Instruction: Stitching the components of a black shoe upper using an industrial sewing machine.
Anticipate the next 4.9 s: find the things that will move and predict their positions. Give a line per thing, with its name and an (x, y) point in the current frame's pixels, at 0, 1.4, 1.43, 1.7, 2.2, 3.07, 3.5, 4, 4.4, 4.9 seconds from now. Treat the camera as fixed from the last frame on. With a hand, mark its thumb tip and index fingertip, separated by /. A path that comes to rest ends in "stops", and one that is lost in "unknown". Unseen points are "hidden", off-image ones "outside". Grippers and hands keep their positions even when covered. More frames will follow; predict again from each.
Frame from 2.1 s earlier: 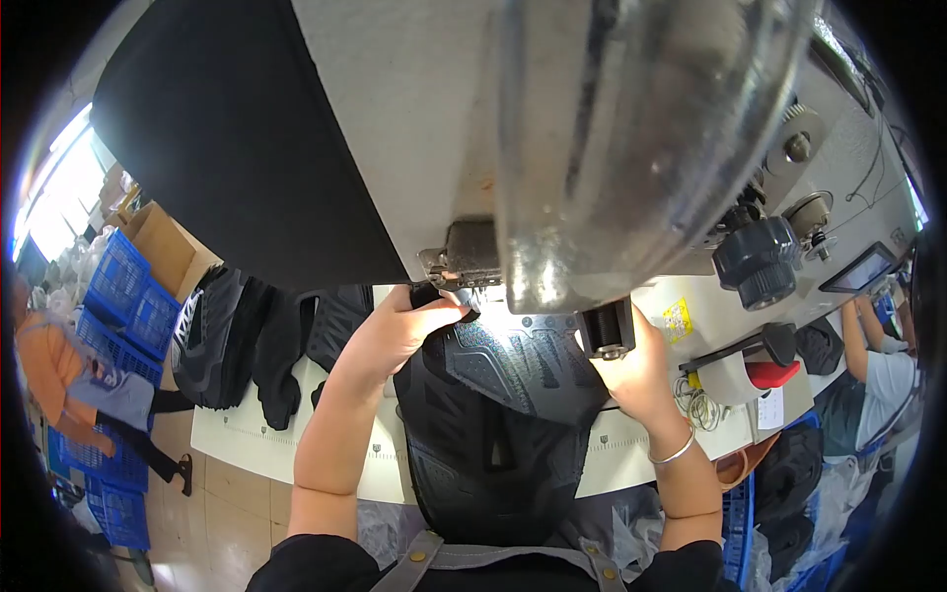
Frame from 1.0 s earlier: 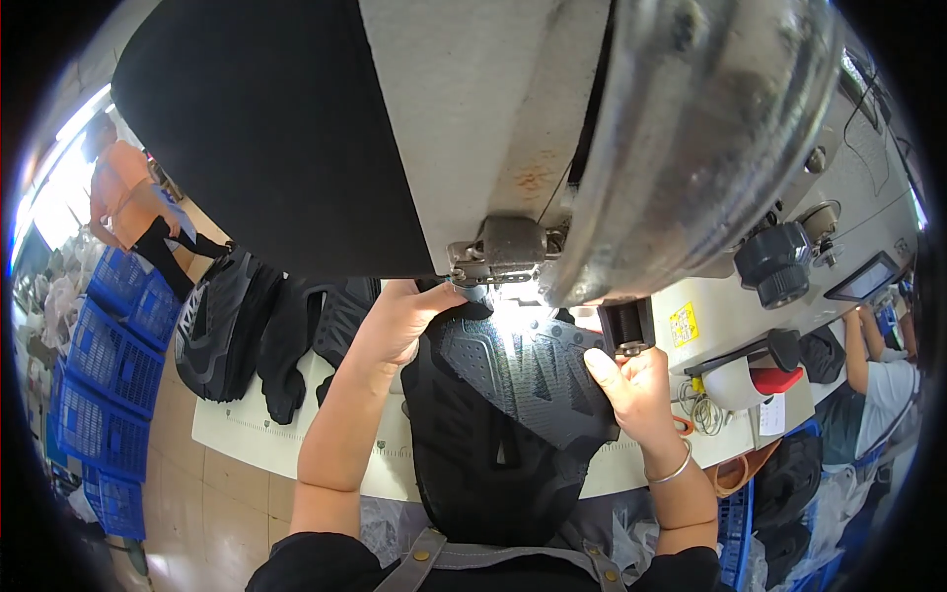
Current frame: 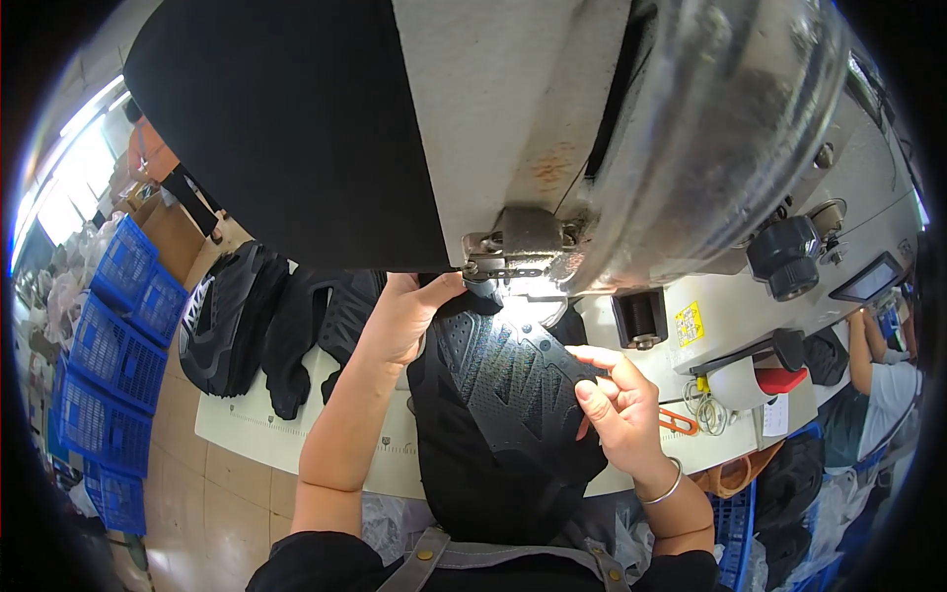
black shoe upper: (511, 377) (484, 379) (483, 379) (503, 384) (534, 386) (518, 385) stops
left hand: (466, 276)/(465, 248) (456, 278)/(458, 254) (453, 280)/(454, 256) (485, 364)/(493, 351) (470, 383)/(478, 367) (454, 379)/(456, 364) (455, 375)/(456, 358) stops
right hand: (580, 385)/(573, 356) (583, 359)/(600, 335) (600, 338)/(628, 310) (630, 294)/(622, 277) (630, 348)/(622, 344) (602, 411)/(604, 377) (621, 395)/(617, 374) (620, 400)/(617, 378) (626, 387)/(620, 366) (627, 387)/(619, 369)

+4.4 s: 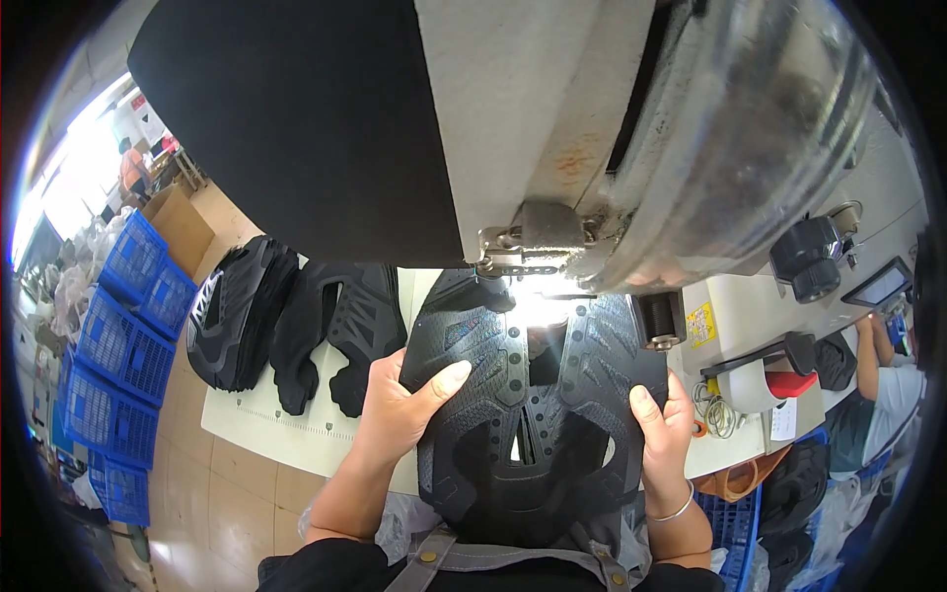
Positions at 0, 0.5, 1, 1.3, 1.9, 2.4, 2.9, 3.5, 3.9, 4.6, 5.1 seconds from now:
black shoe upper: (536, 385) (535, 380) (535, 379) (535, 374) (533, 370) (533, 368) (532, 365) (529, 338) (526, 316) stops
right hand: (638, 387)/(631, 366) (638, 388)/(631, 369) (639, 383)/(631, 365) (636, 384)/(630, 360) (633, 395)/(628, 369) (632, 394)/(626, 373) (634, 391)/(627, 370) (638, 357)/(627, 342) (637, 332)/(627, 316) (635, 327)/(625, 312) (636, 324)/(626, 311)

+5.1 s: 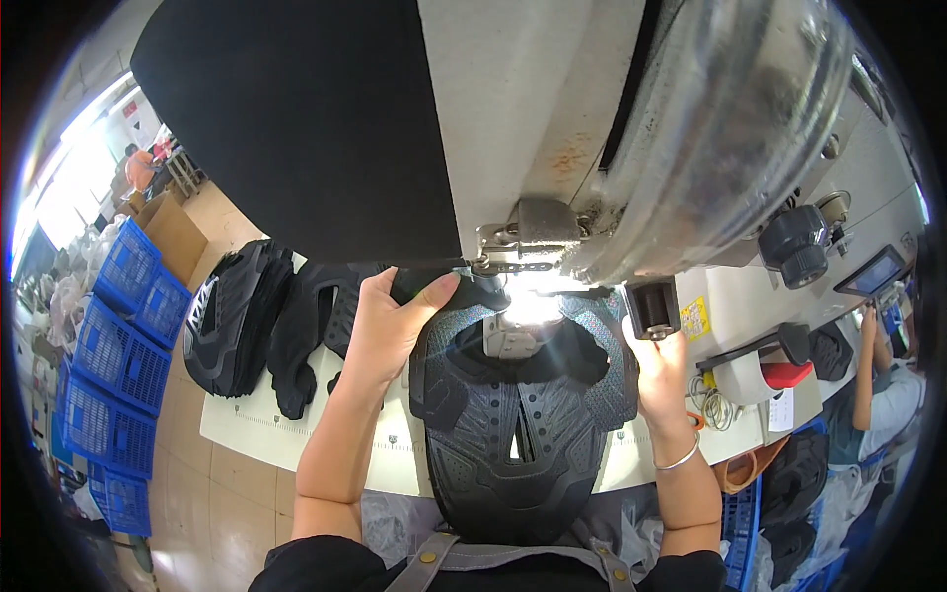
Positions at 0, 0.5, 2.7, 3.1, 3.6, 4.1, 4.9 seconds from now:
black shoe upper: (521, 306) (439, 314) (263, 559) (268, 558) (266, 552) (158, 410) (342, 318)
orange-handled thread snips: (694, 420) (694, 420) (393, 539) (379, 553) (370, 551) (630, 453) (683, 410)
left hand: (458, 276)/(451, 268) (430, 236)/(435, 219) (321, 518)/(339, 516) (321, 510)/(342, 518) (342, 495)/(323, 539) (223, 310)/(240, 313) (303, 295)/(286, 263)
right hand: (631, 319)/(621, 307) (622, 269)/(613, 261) (424, 538)/(422, 512) (420, 556)/(417, 520) (411, 555)/(407, 526) (642, 447)/(641, 430) (682, 414)/(692, 394)

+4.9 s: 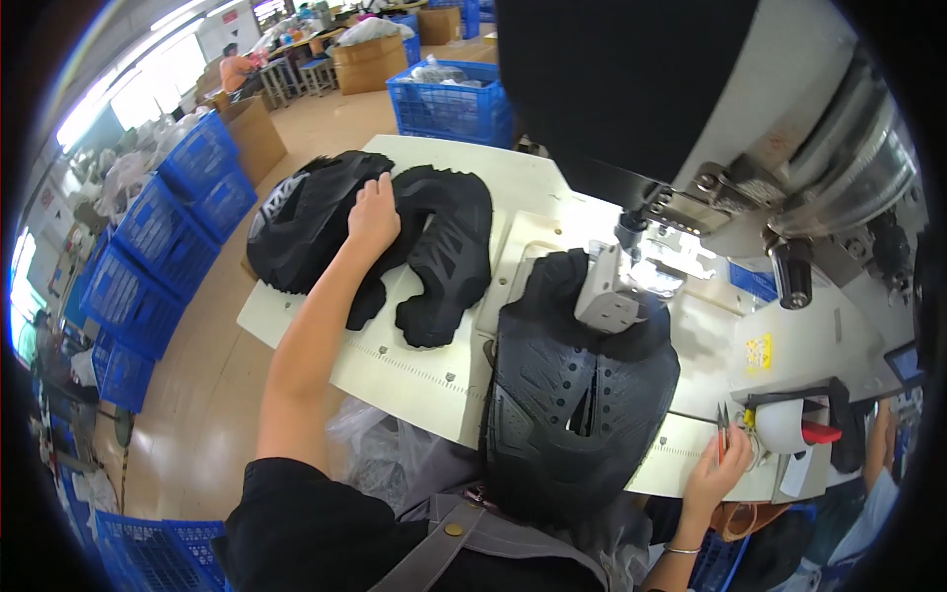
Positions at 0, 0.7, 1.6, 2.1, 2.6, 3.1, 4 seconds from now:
black shoe upper: (436, 244) (466, 238) stops
black shoe upper: (580, 400) (580, 400) (602, 405) (605, 380) (618, 368) (624, 356) (632, 326)
left hand: (392, 215)/(383, 179) (468, 258)/(471, 210) (523, 381)/(503, 337) (557, 344)/(583, 323) (581, 316)/(606, 304) (588, 354)/(583, 317) (601, 285)/(600, 261)
right hand: (717, 442)/(733, 426) (634, 393)/(674, 363) (652, 426)/(644, 388) (678, 382)/(665, 355) (690, 384)/(694, 347) (689, 390)/(704, 355) (700, 334)/(703, 307)

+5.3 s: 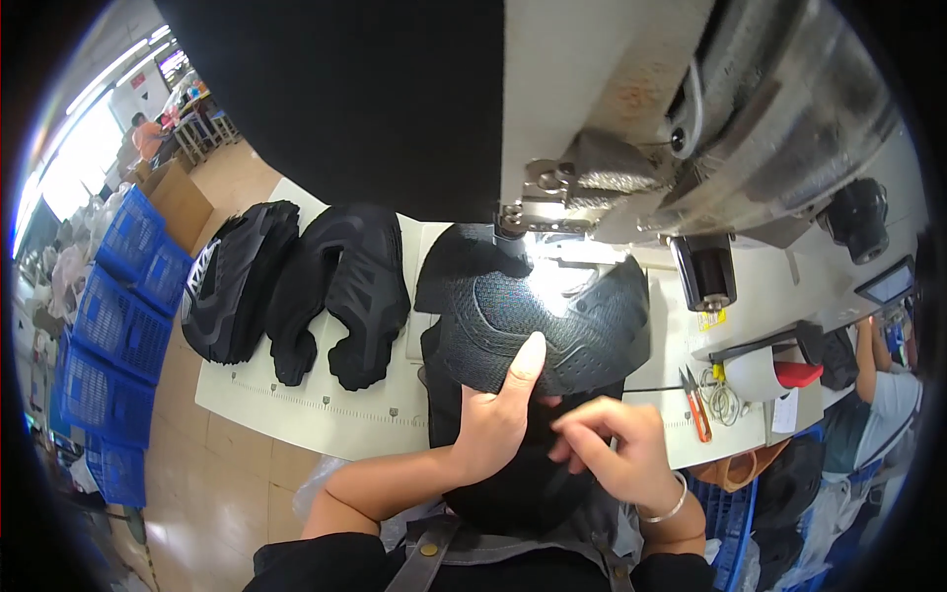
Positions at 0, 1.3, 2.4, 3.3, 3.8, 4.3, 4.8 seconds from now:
black shoe upper: (536, 314) (553, 326) (550, 345) (547, 357) (544, 319) (540, 291) (353, 275)
left hand: (535, 345)/(546, 349) (508, 315)/(509, 307) (557, 386)/(558, 414) (473, 374)/(481, 362) (466, 307)/(470, 299) (472, 253)/(470, 250) (355, 185)/(354, 159)
right hand: (577, 425)/(567, 426) (660, 291)/(654, 261) (642, 352)/(640, 316) (644, 402)/(658, 355) (652, 349)/(652, 318) (647, 312)/(646, 280) (635, 234)/(625, 230)

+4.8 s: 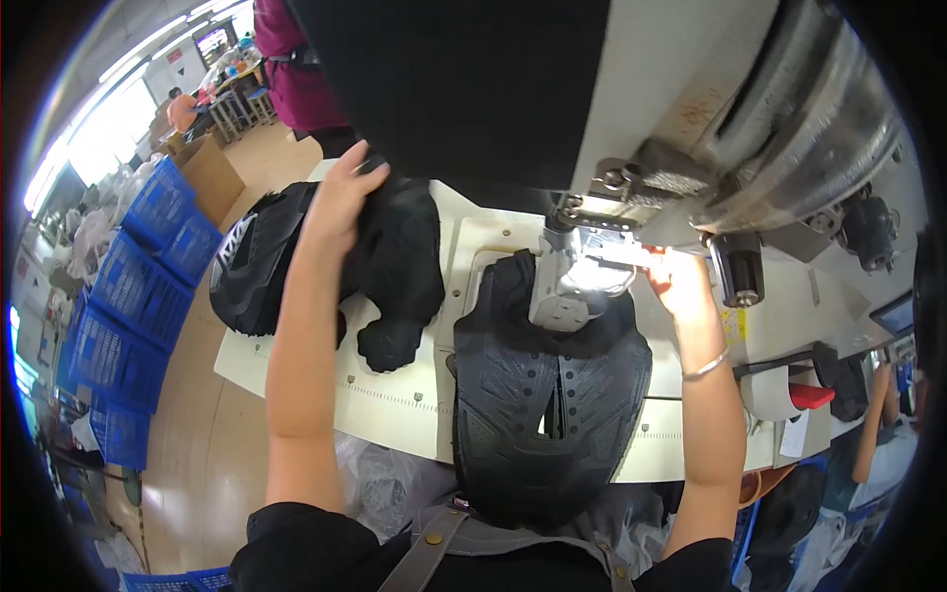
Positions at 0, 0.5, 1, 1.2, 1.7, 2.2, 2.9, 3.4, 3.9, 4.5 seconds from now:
black shoe upper: (547, 407) (547, 407) (547, 407) (547, 407) (547, 407) (565, 400) (567, 367) (581, 360) (586, 341) (596, 307)
left hand: (393, 173)/(393, 149) (320, 265)/(308, 244) (510, 417)/(477, 314) (511, 419)/(480, 312) unknown
right hand: (660, 242)/(650, 238) (625, 364)/(636, 334) (626, 354)/(641, 320) (625, 348)/(631, 327) (638, 334)/(635, 325) (615, 398)/(607, 377) (657, 336)/(638, 316) (658, 368)/(656, 328) (649, 375)/(649, 347) (649, 310)/(644, 300)

